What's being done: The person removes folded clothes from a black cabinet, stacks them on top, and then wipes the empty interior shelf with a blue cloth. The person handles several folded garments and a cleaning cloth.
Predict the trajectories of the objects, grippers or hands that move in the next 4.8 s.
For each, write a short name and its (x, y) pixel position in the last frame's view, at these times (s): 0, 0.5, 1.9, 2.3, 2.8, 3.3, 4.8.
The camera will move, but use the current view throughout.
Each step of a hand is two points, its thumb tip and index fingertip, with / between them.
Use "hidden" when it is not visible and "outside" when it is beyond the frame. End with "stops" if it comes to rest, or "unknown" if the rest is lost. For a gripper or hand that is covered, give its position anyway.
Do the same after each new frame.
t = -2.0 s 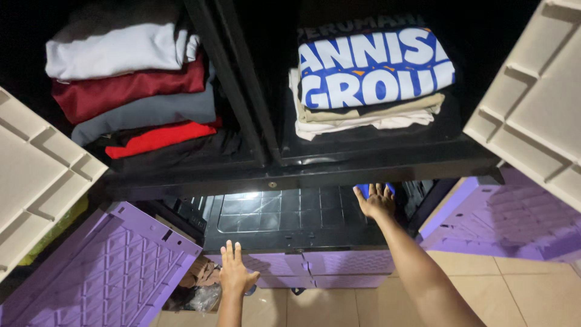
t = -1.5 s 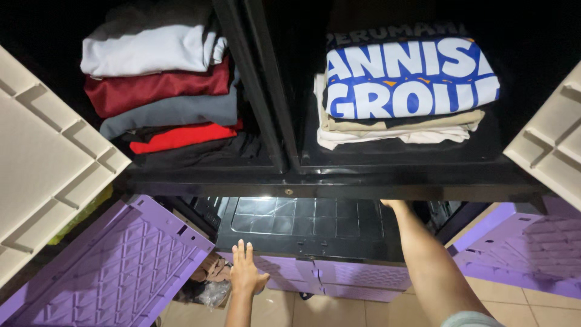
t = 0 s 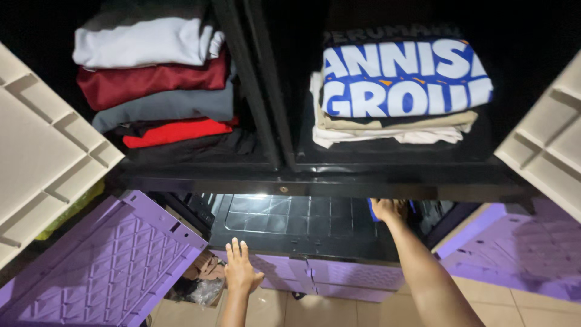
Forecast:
blue cleaning cloth: (381, 209) (357, 209) (377, 251) (406, 245) (397, 220) (382, 206) (357, 243)
left hand: (261, 276)/(241, 241) (261, 276)/(241, 242) (254, 279)/(247, 239) (258, 266)/(249, 246) (261, 253)/(253, 252) (280, 258)/(253, 259) (282, 255)/(259, 253)
right hand: (370, 193)/(383, 187) (333, 200)/(344, 184) (361, 260)/(379, 243) (379, 248)/(414, 235) (376, 220)/(405, 208) (353, 195)/(374, 185) (347, 250)/(352, 232)

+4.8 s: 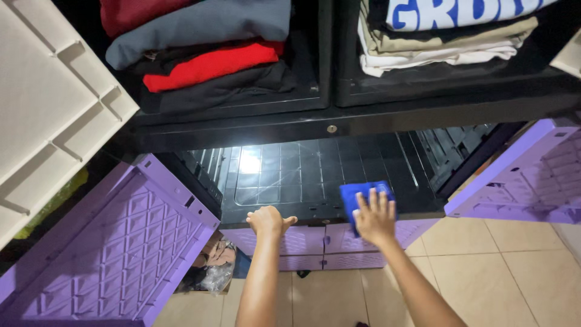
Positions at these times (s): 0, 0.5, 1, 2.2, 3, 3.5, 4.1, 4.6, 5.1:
blue cleaning cloth: (366, 202) (310, 174) (350, 168) (408, 198) (401, 176) (397, 163) (367, 203) (377, 194) (411, 194)
left hand: (297, 220)/(271, 222) (294, 222)/(268, 221) (295, 222)/(269, 224) (295, 217)/(269, 218) (291, 223)/(265, 225) (293, 217)/(269, 219) (295, 214)/(267, 214) (294, 216)/(260, 212) (294, 215)/(261, 213)
right hand: (357, 210)/(360, 192) (299, 181)/(300, 166) (338, 168)/(344, 154) (383, 213)/(405, 192) (372, 134)/(392, 129) (381, 164)/(403, 154) (353, 213)/(370, 206) (362, 204)/(383, 185) (393, 202)/(425, 188)

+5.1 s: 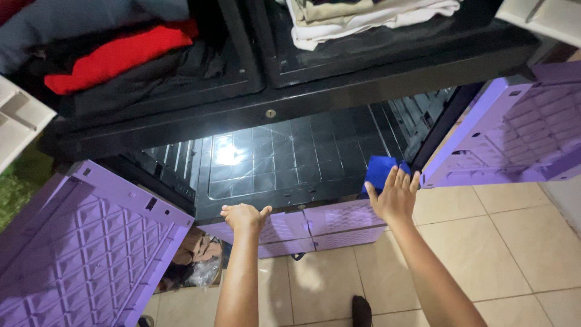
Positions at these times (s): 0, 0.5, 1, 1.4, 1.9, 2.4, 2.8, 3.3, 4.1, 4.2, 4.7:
blue cleaning cloth: (385, 174) (385, 167) (385, 170) (324, 189) (374, 168) (299, 168) (348, 174) (329, 151) (364, 148) (361, 146) (280, 167)
left hand: (271, 207)/(237, 209) (272, 209)/(236, 210) (271, 207)/(235, 209) (273, 210)/(235, 209) (273, 210)/(243, 215) (272, 211)/(240, 215) (273, 210)/(245, 216) (271, 213)/(243, 218) stops
right hand: (368, 183)/(399, 165) (366, 171)/(389, 153) (365, 177)/(392, 160) (310, 200)/(321, 179) (355, 172)/(365, 153) (284, 174)/(290, 154) (335, 181)/(337, 164) (311, 154)/(320, 135) (346, 150)/(358, 132) (341, 140)/(353, 126) (267, 171)/(267, 154)

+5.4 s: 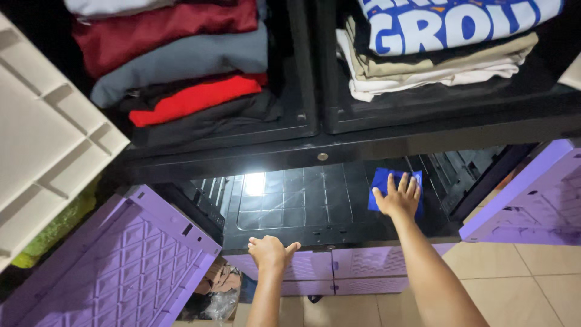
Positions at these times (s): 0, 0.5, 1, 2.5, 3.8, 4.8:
blue cleaning cloth: (395, 189) (322, 211) (340, 216) (409, 191) (346, 228) (432, 231)
left hand: (299, 245)/(269, 247) (298, 244)/(267, 243) (296, 243)/(268, 244) (298, 242)/(260, 236) (289, 267)/(259, 237) (296, 257)/(262, 233)
right hand: (374, 190)/(391, 173) (302, 220)/(311, 201) (334, 229)/(331, 214) (386, 195)/(405, 173) (330, 246)/(339, 223) (399, 240)/(429, 222)

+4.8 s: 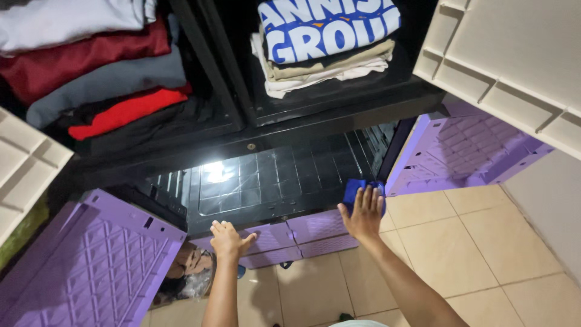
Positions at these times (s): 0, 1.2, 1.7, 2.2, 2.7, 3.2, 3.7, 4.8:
blue cleaning cloth: (364, 194) (338, 190) (245, 210) (236, 210) (317, 190) (353, 174) (328, 191) (257, 202)
left hand: (256, 235)/(222, 221) (352, 214)/(351, 188) (264, 228)/(246, 205) (265, 215)/(246, 205) (333, 211)/(328, 186) (374, 187)/(367, 171) (343, 223)/(339, 193) (279, 217)/(262, 196)
right hand: (339, 206)/(362, 187) (355, 214)/(364, 193) (340, 207)/(361, 188) (342, 210)/(361, 188) (358, 215)/(363, 187) (370, 214)/(366, 189) (370, 217)/(363, 188) (345, 203)/(364, 184)

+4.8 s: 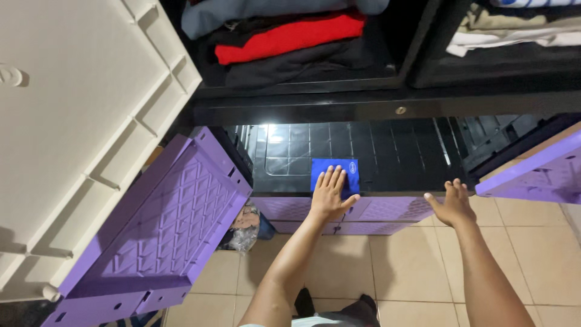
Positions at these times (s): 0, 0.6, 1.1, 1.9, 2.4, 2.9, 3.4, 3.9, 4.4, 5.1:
blue cleaning cloth: (334, 175) (281, 171) (260, 161) (281, 178) (279, 161) (277, 158) (380, 154) (298, 161) (347, 153) (341, 160)
left hand: (357, 197)/(339, 170) (301, 179)/(271, 163) (298, 136)/(277, 125) (306, 182)/(278, 168) (294, 145)/(283, 137) (305, 136)/(297, 133) (392, 158)/(389, 145) (314, 164)/(302, 146) (362, 137)/(348, 129) (357, 164)/(348, 144)
right hand: (425, 196)/(450, 180) (413, 194)/(453, 185) (413, 196)/(454, 185) (413, 197)/(457, 185) (413, 199)/(456, 189) (412, 195)/(454, 184) (412, 196)/(455, 186) (415, 195)/(457, 184) stops

